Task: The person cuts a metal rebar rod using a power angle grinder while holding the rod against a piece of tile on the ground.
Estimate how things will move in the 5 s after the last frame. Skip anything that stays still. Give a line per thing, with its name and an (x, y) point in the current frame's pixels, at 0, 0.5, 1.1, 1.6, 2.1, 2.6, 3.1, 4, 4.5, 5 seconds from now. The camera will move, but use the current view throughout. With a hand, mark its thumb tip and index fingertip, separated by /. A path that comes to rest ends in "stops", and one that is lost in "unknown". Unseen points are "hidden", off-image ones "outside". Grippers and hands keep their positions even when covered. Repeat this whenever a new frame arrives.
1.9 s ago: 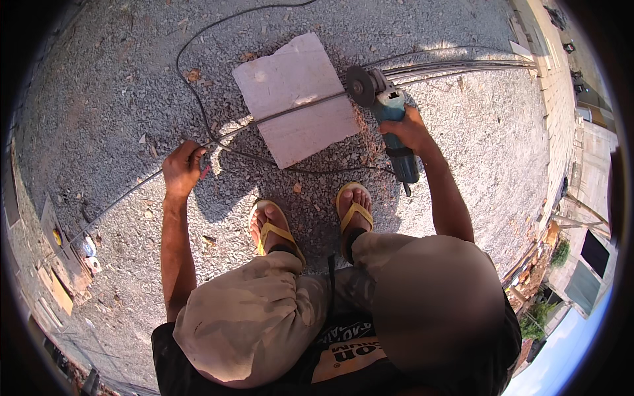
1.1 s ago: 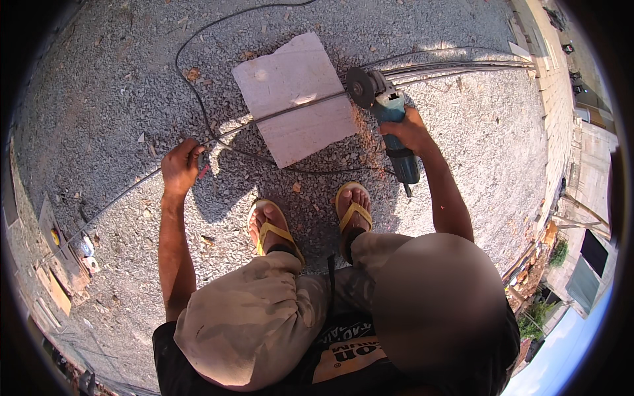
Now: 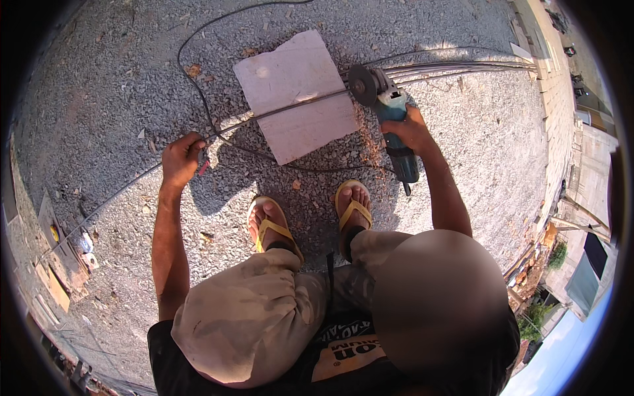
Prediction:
teal angle grinder: (392, 121) (390, 125) (397, 123) (392, 132) (371, 93) (79, 53) (117, 70) (172, 63) stops
left hand: (200, 143)/(201, 142) (199, 143)/(200, 143) (357, 196)/(365, 174) (356, 206)/(353, 185) (365, 172)/(332, 124) (67, 111)/(45, 88) (109, 112)/(99, 96) (157, 104)/(146, 88) (152, 142)/(146, 116) (122, 185)/(118, 158)
right hand: (382, 129)/(388, 115) (380, 136)/(388, 122) (399, 122)/(384, 113) (399, 132)/(378, 117) (356, 112)/(348, 85) (397, 120)/(386, 102) (390, 102)/(387, 93) (394, 95)/(394, 93) (388, 91)/(387, 84) (388, 89)/(386, 81)

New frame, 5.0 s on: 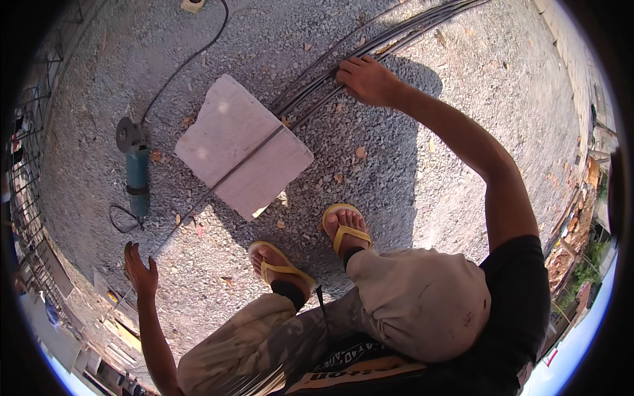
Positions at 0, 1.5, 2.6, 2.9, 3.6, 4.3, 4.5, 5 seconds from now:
left hand: (147, 259)/(135, 242) (154, 253)/(145, 238) (159, 263)/(150, 251) (160, 263)/(152, 250) stops
right hand: (349, 84)/(343, 76) (343, 67)/(332, 59) (347, 74)/(341, 65) (348, 74)/(340, 63) (342, 64)/(334, 62) (347, 64)/(335, 58) stops

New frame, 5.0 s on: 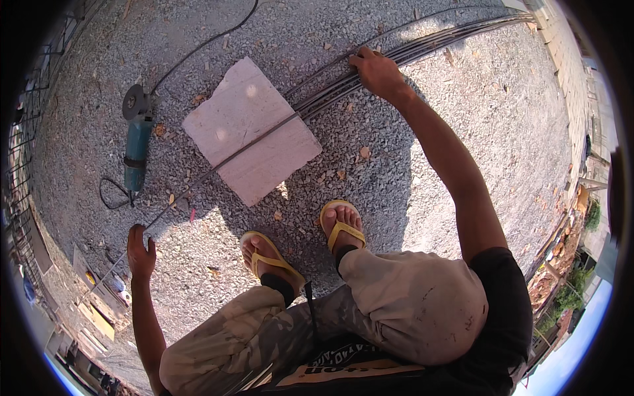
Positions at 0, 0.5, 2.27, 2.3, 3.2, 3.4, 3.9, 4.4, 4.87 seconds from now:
bundle of rebar rods: (401, 54) (403, 54) (400, 56) (400, 56) (404, 55) (402, 55) (404, 55) (410, 53) (418, 44)
right hand: (361, 68)/(353, 62) (362, 67)/(354, 63) (363, 77)/(357, 67) (363, 77)/(357, 66) (363, 78)/(357, 69) (362, 81)/(356, 69) (365, 87)/(356, 65) (369, 89)/(358, 67) (353, 77)/(341, 57)

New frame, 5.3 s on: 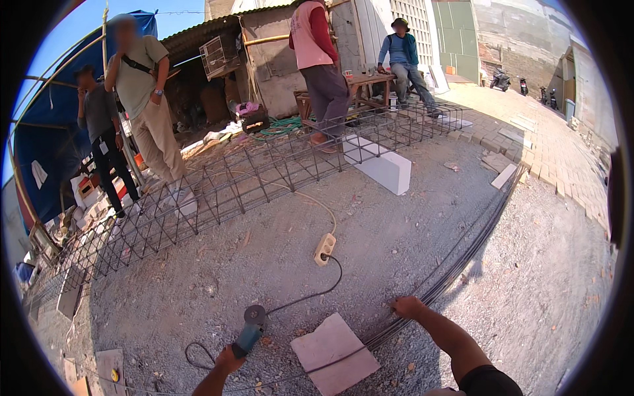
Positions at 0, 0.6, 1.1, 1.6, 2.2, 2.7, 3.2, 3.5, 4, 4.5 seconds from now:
long steel rebar rod: (300, 374) (300, 374) (300, 374) (300, 371) (294, 375) (293, 373) (298, 386) (333, 371) (365, 342) (369, 358)
bundle of rebar rods: (456, 272) (456, 269) (451, 274) (442, 283) stops
left hand: (245, 359)/(230, 347) (244, 358)/(230, 346) (237, 367)/(224, 357) (268, 393)/(267, 384) (249, 394)/(246, 391) (231, 388)/(226, 390) (273, 392)/(268, 395) (326, 382)/(327, 374) (220, 390)/(217, 395) (326, 376)/(321, 378)
right hand: (396, 311)/(394, 306) (396, 319)/(397, 315) (401, 325)/(402, 316) (456, 375)/(411, 380) (465, 392)/outside outside outside (348, 362)/(336, 365) (466, 259)/(458, 262) (382, 342)/(374, 345)

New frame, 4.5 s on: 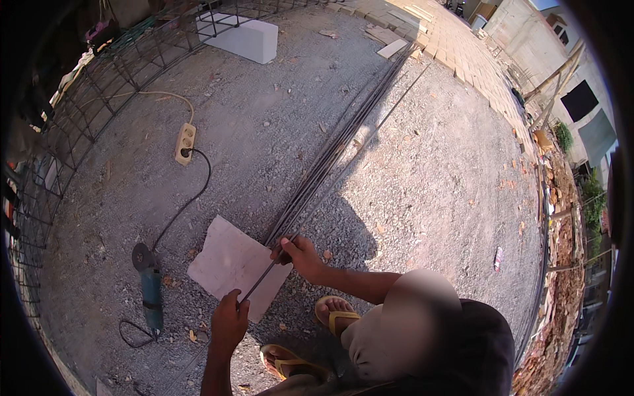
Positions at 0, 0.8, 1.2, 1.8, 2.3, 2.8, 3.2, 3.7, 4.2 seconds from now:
teal angle grinder: (150, 288) (150, 288) (150, 288) (150, 288) (148, 279) (153, 272) (246, 231) (318, 249) (325, 257)
long steel rebar rod: (277, 260) (275, 234) (280, 245) (265, 261) (251, 274) (245, 286) stops
left hand: (244, 301)/(240, 303) (208, 344)/(211, 347) (248, 298)/(245, 300) (213, 329)/(213, 330) (167, 304)/(146, 299) (171, 297)/(156, 299) (264, 279)/(234, 265) (331, 310)/(325, 286) (331, 319)/(315, 294)
right hand: (283, 239)/(276, 244) (327, 150)/(323, 149) (315, 183)/(307, 185) (322, 173)/(316, 179) (322, 176)/(318, 183) (307, 199)/(306, 191) (245, 257)/(234, 244) (324, 238)/(308, 239) (326, 258)/(312, 255)

